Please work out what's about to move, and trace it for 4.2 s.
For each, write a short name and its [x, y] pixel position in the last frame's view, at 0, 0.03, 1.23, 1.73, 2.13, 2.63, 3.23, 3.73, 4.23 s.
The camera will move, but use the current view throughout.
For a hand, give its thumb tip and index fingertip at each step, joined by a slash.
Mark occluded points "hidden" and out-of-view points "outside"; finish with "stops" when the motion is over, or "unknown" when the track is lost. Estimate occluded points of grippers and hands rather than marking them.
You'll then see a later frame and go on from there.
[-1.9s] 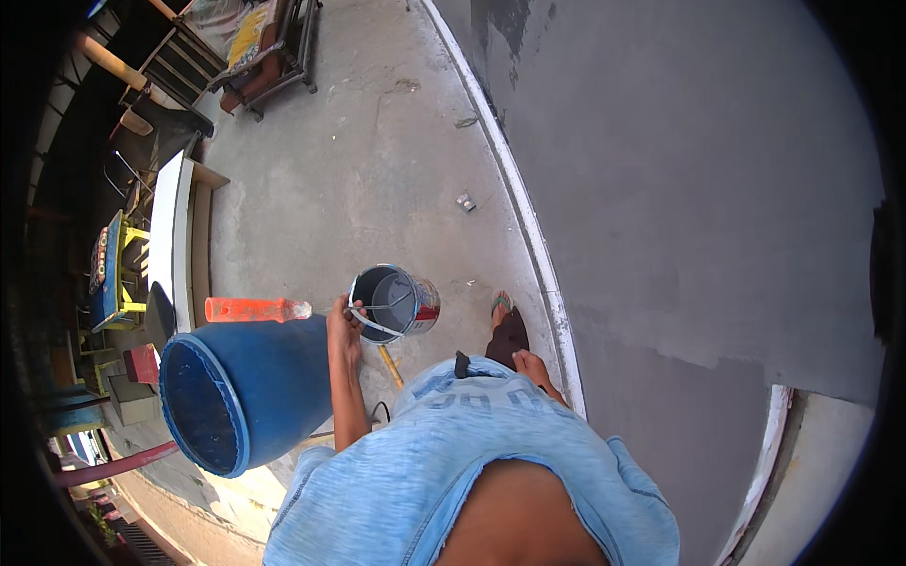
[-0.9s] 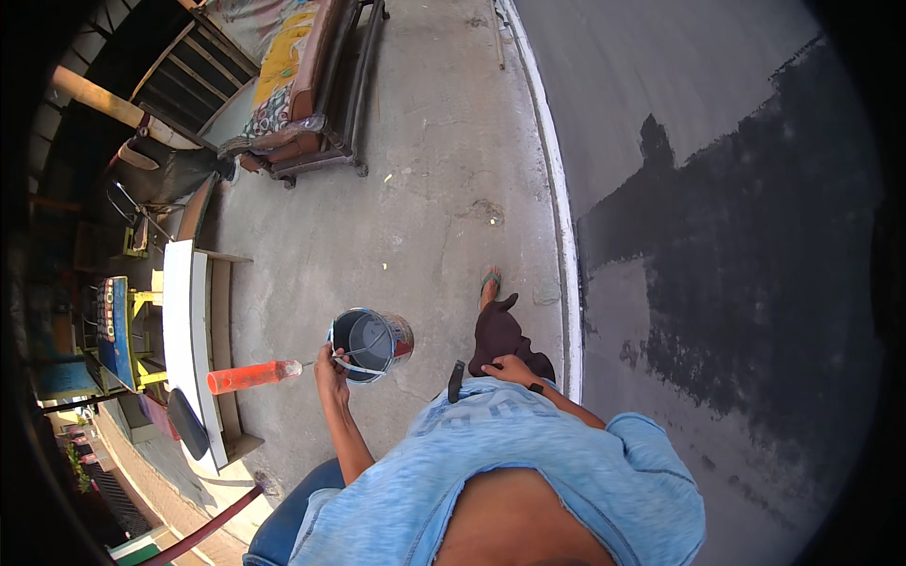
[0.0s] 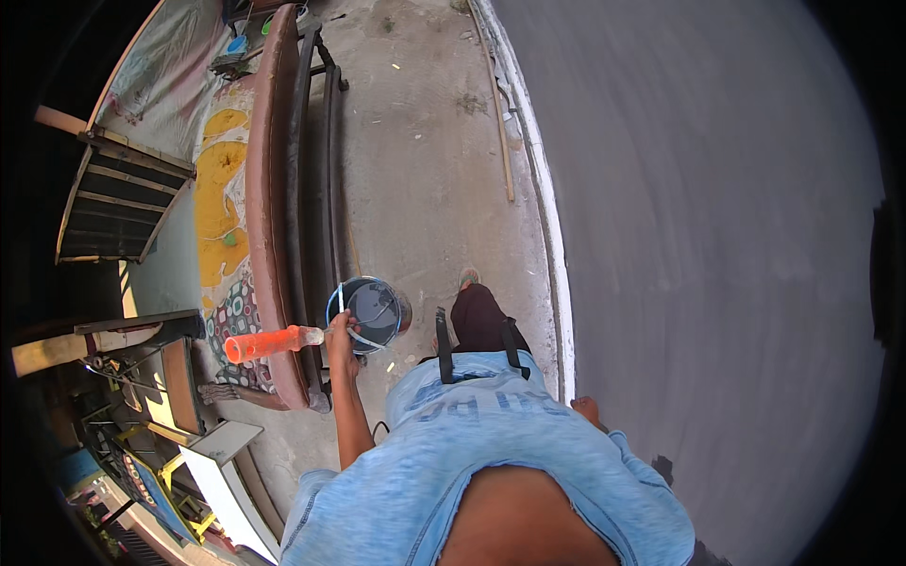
paint bucket with red label and blue rim: [369, 313] [367, 295] outside outside outside [288, 12] [269, 6] [284, 2] outside
long paint roller with orange handle: [314, 335] [310, 315] outside outside outside outside outside outside outside
long wooden paint stirring stick: hidden hidden [254, 20] [254, 20] [254, 20] [254, 20] [238, 19] outside outside
left hand: [342, 310]/[347, 314] [340, 291]/[346, 295] outside outside outside [287, 1]/outside outside outside outside
right hand: [571, 399]/[573, 405] [573, 396]/[576, 401] [514, 40]/[522, 48] outside outside [264, 12]/[270, 15] [240, 9]/[241, 13] outside outside

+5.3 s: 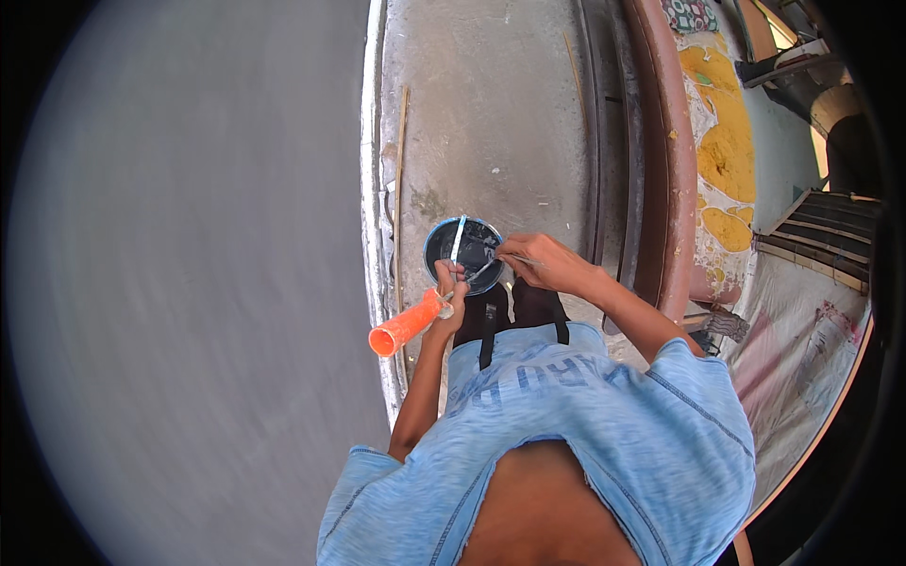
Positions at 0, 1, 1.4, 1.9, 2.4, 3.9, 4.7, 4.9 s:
paint bucket with red label and blue rim: [464, 253] outside outside outside outside outside stops
long paint roller with orange handle: [442, 303] outside outside outside outside outside stops
long wooden paint stirring stick: [507, 258] outside outside outside outside outside stops
left hand: [462, 285]/[455, 270] outside outside outside outside outside outside outside
right hand: [503, 262]/[499, 257] outside outside outside outside outside stops

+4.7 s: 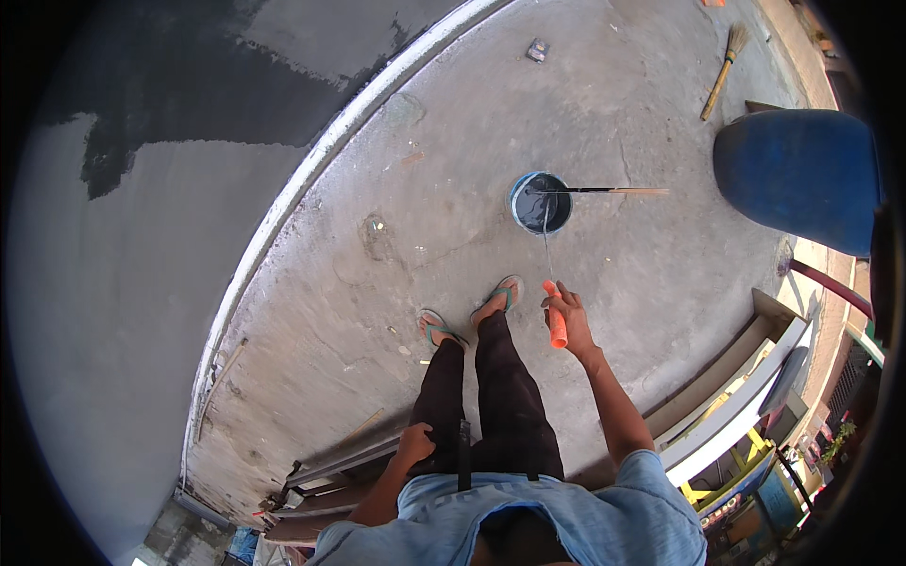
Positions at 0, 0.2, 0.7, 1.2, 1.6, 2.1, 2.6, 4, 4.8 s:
long paint roller with orange handle: [549, 272] [550, 272] [547, 264] [549, 260] [554, 255] [558, 265] [545, 271] [587, 298] [594, 307]
long wooden paint stirring stick: [606, 190] [606, 190] [606, 190] [606, 190] [606, 190] [606, 190] [606, 190] [559, 147] [549, 164]
left hand: [431, 442]/[429, 427] [424, 458]/[417, 447] [423, 492]/[420, 490] [486, 486]/[483, 483] [492, 487]/[482, 484] [471, 504]/[464, 503] [483, 481]/[476, 481] [553, 168]/[552, 164] [554, 183]/[554, 180]
right hand: [548, 316]/[546, 304] [556, 307]/[554, 299] [555, 280]/[555, 278] [556, 276]/[557, 274] [563, 269]/[562, 268] [565, 279]/[565, 276] [558, 304]/[556, 297] [605, 355]/[602, 351] [614, 358]/[611, 355]

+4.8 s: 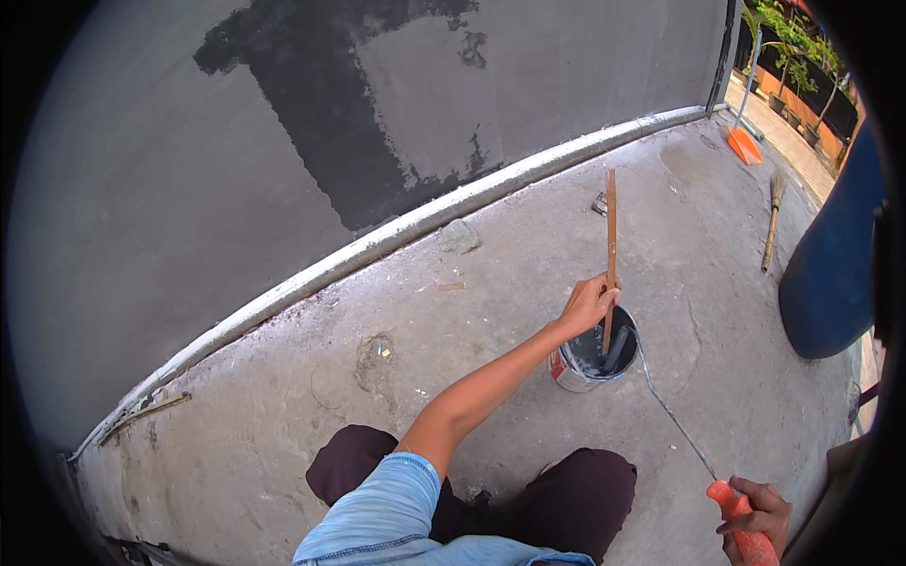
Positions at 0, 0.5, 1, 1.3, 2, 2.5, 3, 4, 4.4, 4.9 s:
long paint roller with orange handle: [689, 441] [686, 444] [693, 437] [679, 447] [655, 458] [669, 464] [662, 465] [638, 445] stops
long wooden paint stirring stick: [612, 262] [606, 257] [573, 243] [554, 248] [550, 269] [544, 263] stops
left hand: [618, 288]/[617, 289] [611, 285]/[612, 285] [576, 272]/[577, 268] [571, 266]/[562, 260] [584, 302]/[565, 281] [565, 295]/[551, 283] [611, 373]/[588, 375] [644, 446]/[640, 453] [636, 444]/[632, 448] [626, 450]/[623, 452]
right hand: [726, 528]/[724, 518] [721, 535]/[722, 523] [715, 548]/[721, 534] [691, 558]/[699, 548] outside outside outside/[646, 565] outside/[649, 559] [613, 563]/[632, 545] [628, 554]/[642, 534]

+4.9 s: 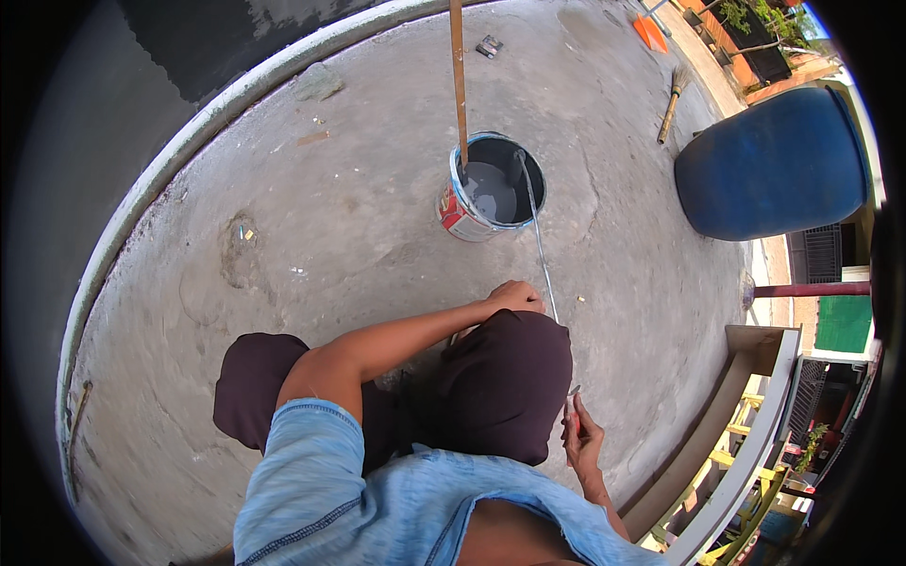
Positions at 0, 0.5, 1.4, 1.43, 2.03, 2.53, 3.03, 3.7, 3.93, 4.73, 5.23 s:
long paint roller with orange handle: [551, 294] [562, 298] [583, 322] [583, 329] [567, 297] [630, 68] hidden [209, 199] [234, 202] [238, 198] [240, 197]
left hand: [540, 306]/[534, 307] [549, 304]/[555, 291] [554, 308]/[556, 302] [554, 309]/[554, 304] [539, 279]/[527, 275] [462, 186]/[448, 190] unknown
right hand: [567, 416]/[575, 395] [587, 405]/[593, 381] [616, 425]/[618, 408] [614, 431]/[616, 414] [593, 406]/[593, 392] [636, 288]/[612, 255] [121, 132]/[134, 68] [235, 284]/[245, 249] [250, 266]/[262, 237] [248, 246]/[260, 222] [247, 245]/[256, 223]

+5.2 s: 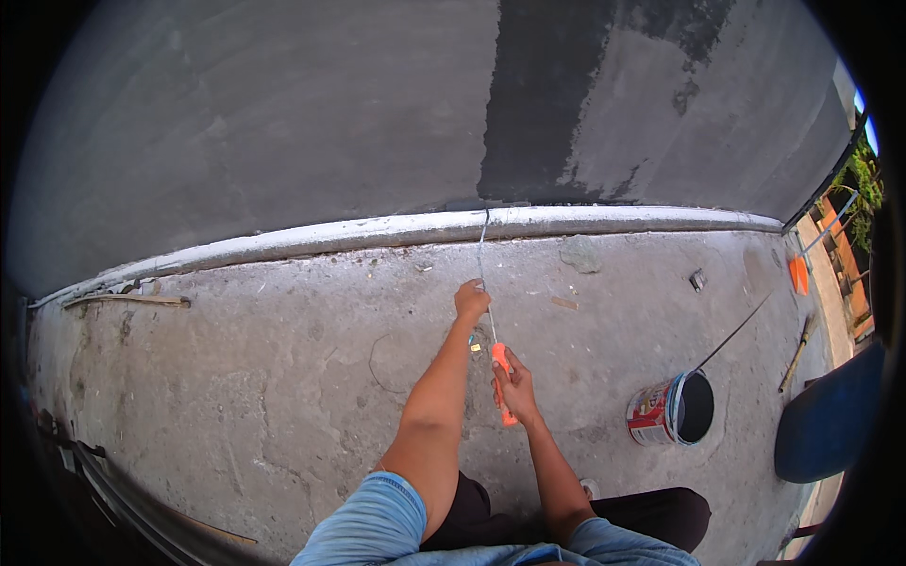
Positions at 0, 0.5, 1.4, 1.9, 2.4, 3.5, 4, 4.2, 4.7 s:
long paint roller with orange handle: [490, 314] [488, 304] [484, 312] [491, 285] [487, 298] [485, 264] [504, 167] [512, 124] [498, 193]
left hand: [483, 296]/[480, 280] [484, 283]/[479, 271] [481, 298]/[475, 282] [488, 261]/[483, 255] [484, 277]/[480, 271] [482, 247]/[479, 241] [484, 187]/[481, 185] [481, 176]/[482, 176] [486, 191]/[484, 190]
right hand: [493, 364]/[501, 347] [490, 363]/[498, 345] [486, 367]/[494, 351] [493, 360]/[504, 338] [489, 366]/[497, 347] [484, 349]/[494, 325] [502, 260]/[513, 233] [513, 218]/[523, 189] [497, 289]/[509, 262]

